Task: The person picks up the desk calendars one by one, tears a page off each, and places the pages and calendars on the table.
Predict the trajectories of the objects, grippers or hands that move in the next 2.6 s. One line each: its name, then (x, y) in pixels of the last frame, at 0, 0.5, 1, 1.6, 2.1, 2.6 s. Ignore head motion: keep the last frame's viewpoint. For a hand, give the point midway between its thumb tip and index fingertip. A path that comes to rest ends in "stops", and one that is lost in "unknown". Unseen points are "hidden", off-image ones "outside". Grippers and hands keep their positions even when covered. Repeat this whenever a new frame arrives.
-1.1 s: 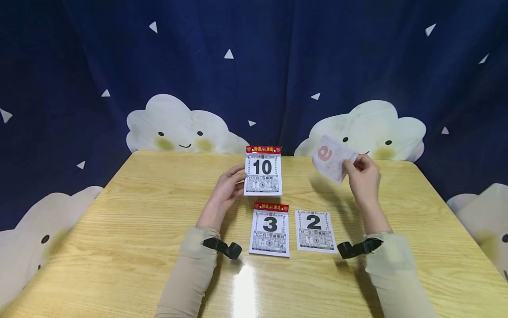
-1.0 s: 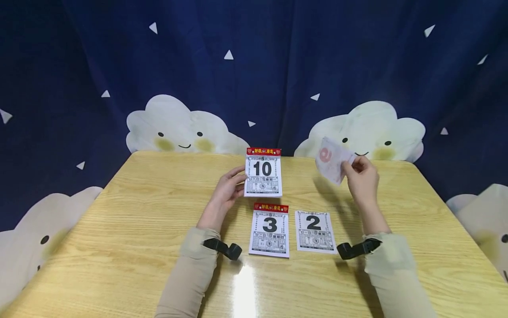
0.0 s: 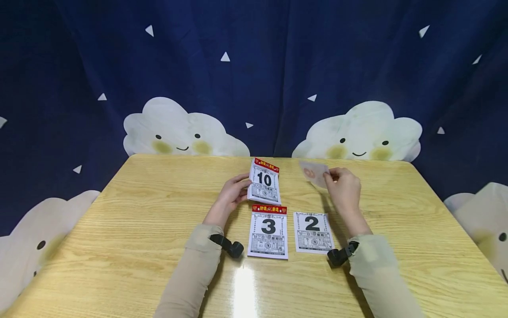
calendar page with a red 9: (316, 175) (310, 179) (301, 184) (299, 189) stops
left hand: (254, 178) (252, 181) (254, 183) (253, 186) stops
right hand: (329, 172) (321, 178) (311, 186) (302, 198) (300, 203) (303, 204)

